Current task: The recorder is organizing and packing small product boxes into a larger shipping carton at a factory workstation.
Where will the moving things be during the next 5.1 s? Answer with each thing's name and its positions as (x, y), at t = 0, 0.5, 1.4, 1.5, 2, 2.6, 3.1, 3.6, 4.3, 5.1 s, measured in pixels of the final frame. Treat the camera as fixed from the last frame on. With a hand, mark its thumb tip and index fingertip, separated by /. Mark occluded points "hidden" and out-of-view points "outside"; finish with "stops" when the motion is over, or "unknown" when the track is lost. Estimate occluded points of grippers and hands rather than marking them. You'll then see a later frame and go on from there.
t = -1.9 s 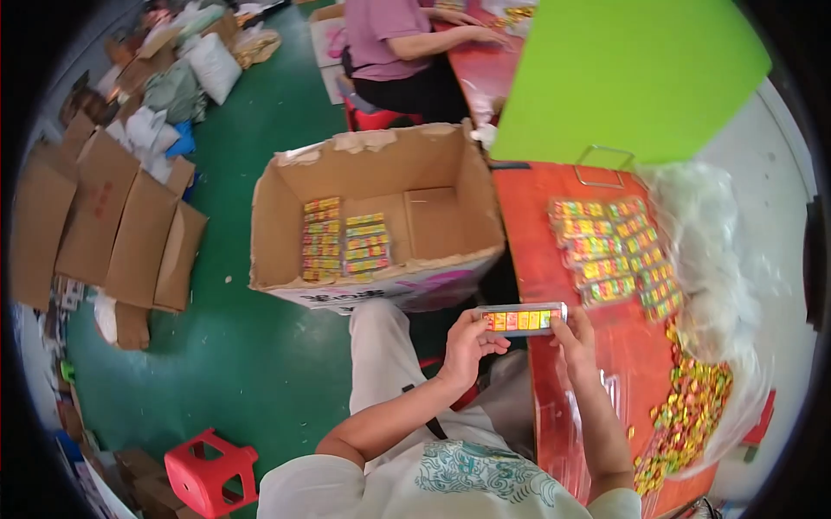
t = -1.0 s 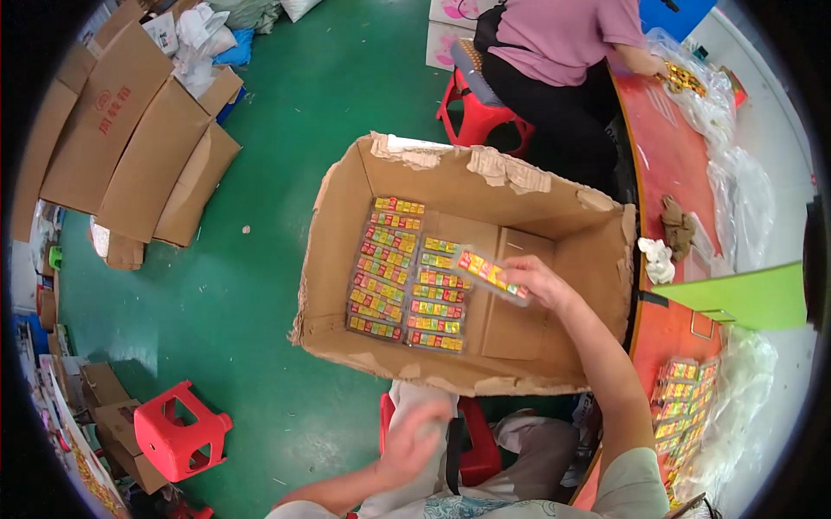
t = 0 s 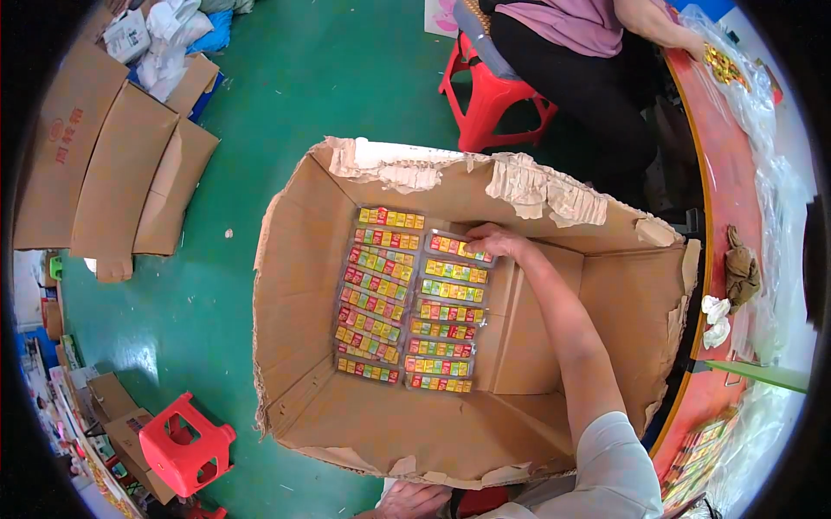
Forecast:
clear pack of colorful small boxes: (670, 497) (670, 497) (670, 497) (670, 497) (670, 497) (654, 460) (627, 491) (590, 517) (532, 504) (471, 238)
left hand: (440, 505)/(452, 493) (435, 507)/(451, 492) (428, 495)/(436, 479) (436, 497)/(444, 481) outside (634, 502)/(633, 475) outside/(587, 498) outside outside/(517, 496) (445, 506)/(458, 491)
right hand: (468, 247)/(468, 237) (459, 244)/(463, 229) (451, 286)/(447, 273) (475, 322)/(476, 307) (684, 508)/(686, 499) (675, 474)/(666, 472) (650, 506)/(646, 498) outside/(626, 517) outside/(548, 503) (487, 241)/(481, 234)

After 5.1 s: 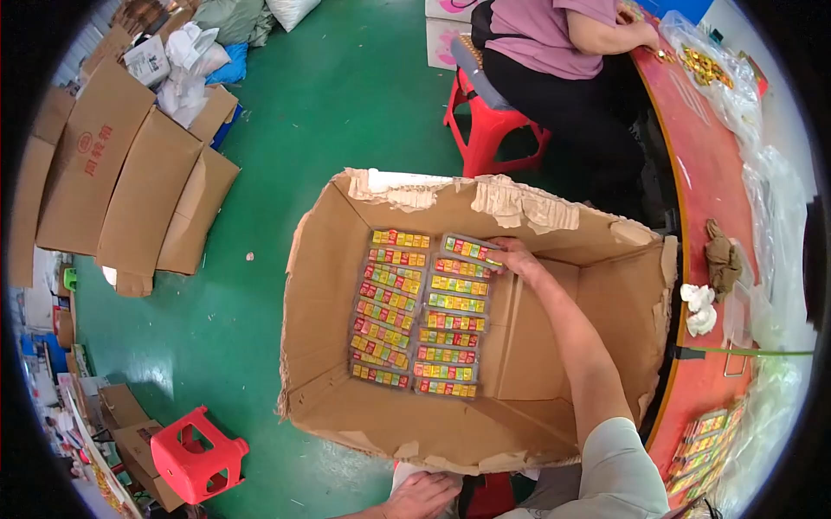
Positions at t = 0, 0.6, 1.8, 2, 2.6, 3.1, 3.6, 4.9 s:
clear pack of colorful small boxes: (462, 269) (462, 269) (463, 270) (463, 269) (462, 271) (459, 273) (458, 276) (461, 303)
clear pack of colorful small boxes: (473, 252) (469, 255) (497, 260) (498, 260) (474, 256) (461, 254) (463, 253) (464, 282)
left hand: (448, 502)/(460, 486) (448, 510)/(463, 490) (472, 283)/(458, 254) (471, 286)/(462, 260) (470, 296)/(466, 269) (468, 299)/(463, 272) (468, 300)/(463, 274) outside/(432, 512)
right hand: (486, 253)/(482, 247) (484, 260)/(485, 248) (512, 259)/(509, 255) (513, 262)/(510, 258) (487, 257)/(487, 251) (470, 250)/(478, 245) (480, 260)/(489, 253) (558, 458)/(579, 438)

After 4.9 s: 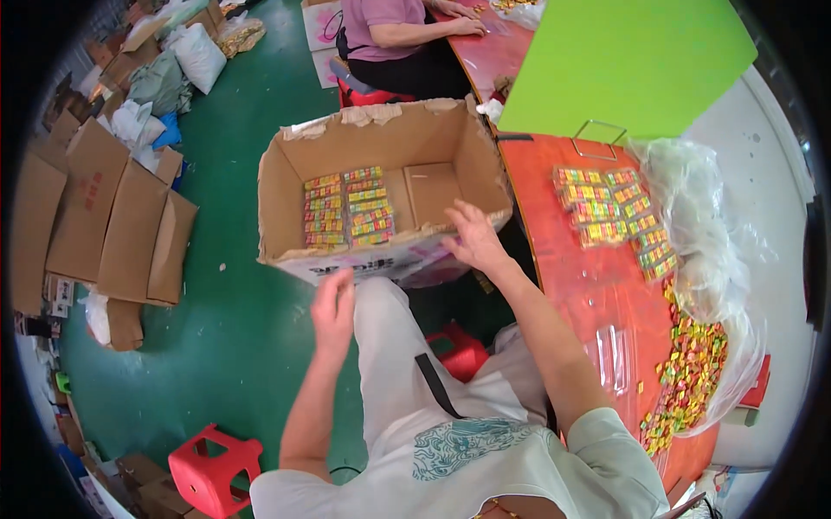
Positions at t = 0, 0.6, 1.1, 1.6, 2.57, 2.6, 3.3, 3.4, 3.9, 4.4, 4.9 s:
large open cardboard carton: (383, 195) (383, 195) (384, 217) (383, 228) (382, 214) stops
clear pack of colorful small boxes: (602, 232) (602, 232) (602, 232) (602, 232) (602, 232) (602, 232) (602, 232) (602, 232) (582, 223) (559, 247) (535, 263)
left hand: (350, 289)/(351, 274) (291, 311)/(298, 306) unknown
right hand: (447, 236)/(450, 210) (502, 281)/(503, 288) (499, 280)/(495, 285) (501, 309)/(498, 313) (465, 311)/(463, 314) (459, 306)/(457, 308) (602, 250)/(603, 245) (617, 237)/(615, 237) (608, 228)/(601, 238) (589, 231)/(591, 242) (561, 254)/(570, 262)

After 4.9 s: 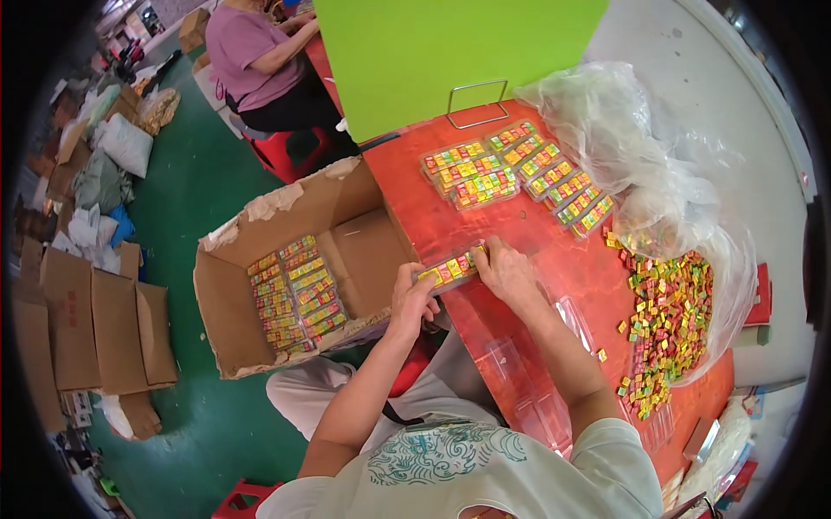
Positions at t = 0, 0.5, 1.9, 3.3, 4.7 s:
clear pack of colorful small boxes: (452, 270) (409, 311) (360, 240) (337, 233) (337, 233)
clear pack of colorful small boxes: (484, 189) (484, 189) (484, 189) (484, 189) (498, 204)
left hand: (431, 274)/(425, 268) (381, 310)/(382, 299) (341, 248)/(342, 248) (340, 233)/(342, 228) (476, 204)/(465, 202)
right hand: (475, 251)/(491, 253) (419, 313)/(414, 298) (372, 230)/(373, 228) (357, 209)/(356, 194) (505, 205)/(516, 211)

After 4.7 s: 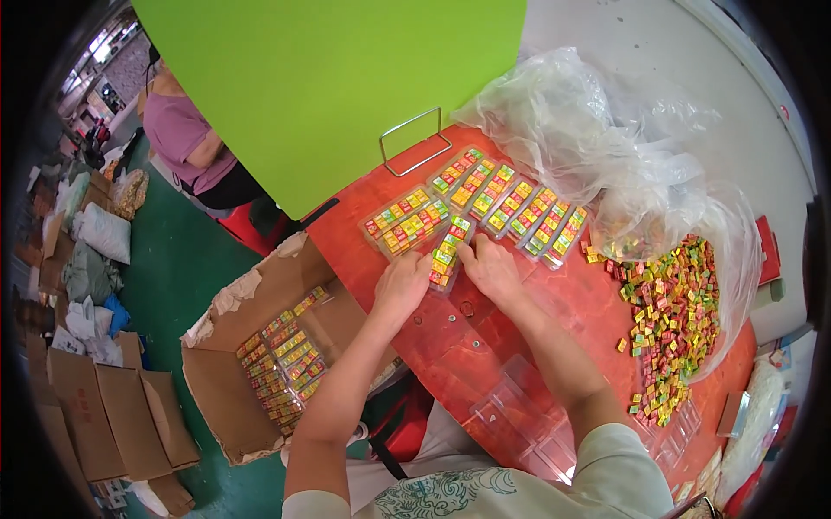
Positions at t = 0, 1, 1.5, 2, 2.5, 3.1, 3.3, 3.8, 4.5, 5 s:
clear pack of colorful small boxes: (449, 252) (375, 353) (318, 343) (343, 331) (335, 311) (336, 319) (333, 319) (312, 313) stops
clear pack of colorful small boxes: (414, 227) (414, 227) (414, 227) (414, 227) (414, 227) (414, 227) (414, 227) (414, 227) (411, 233) (424, 243)
left hand: (426, 257)/(417, 254) (375, 353)/(367, 339) (307, 335)/(306, 324) (338, 320)/(332, 306) (348, 336)/(346, 323) (346, 337)/(344, 329) (345, 335)/(342, 325) (337, 323)/(338, 316) (389, 269)/(383, 256) (404, 270)/(391, 250)
right hand: (459, 249)/(475, 250) (392, 363)/(398, 348) (315, 341)/(317, 330) (341, 314)/(341, 313) (344, 299)/(346, 298) (349, 306)/(359, 301) (342, 305)/(350, 299) (305, 312)/(306, 302) (432, 237)/(418, 218) (449, 237)/(439, 220)

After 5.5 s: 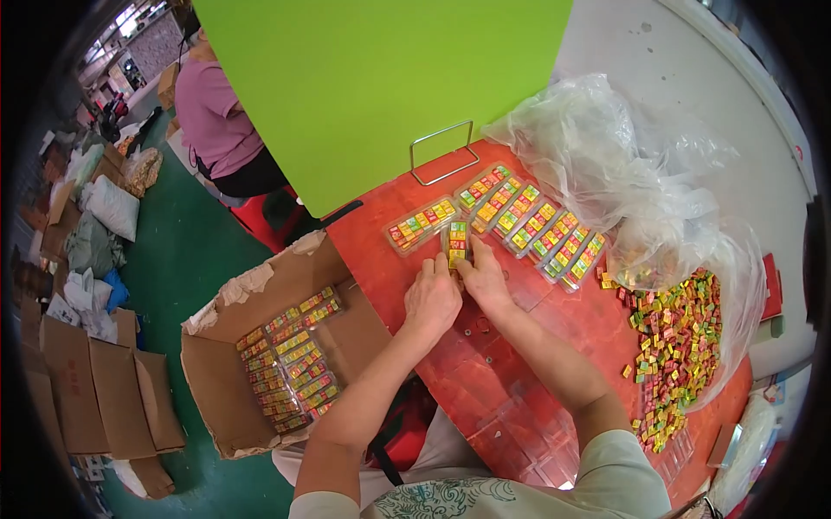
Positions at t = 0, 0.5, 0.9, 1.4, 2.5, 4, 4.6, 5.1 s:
clear pack of colorful small boxes: (457, 249) (410, 300) (352, 354) (342, 364) (349, 330) (327, 325) stops
clear pack of colorful small boxes: (422, 224) (422, 224) (422, 224) (422, 224) (422, 224) (437, 233) (410, 292) (338, 321)
left hand: (454, 278)/(441, 256) (404, 320)/(375, 309) (355, 354)/(349, 336) (344, 362)/(347, 347) (360, 346)/(359, 341) (424, 256)/(428, 220) (396, 317)/(368, 285) (313, 337)/(308, 316)
right hand: (458, 259)/(466, 237) (426, 310)/(423, 278) (370, 357)/(359, 331) (344, 342)/(343, 339) (368, 321)/(371, 316) (465, 237)/(472, 219) (430, 277)/(429, 254) (353, 312)/(351, 285)

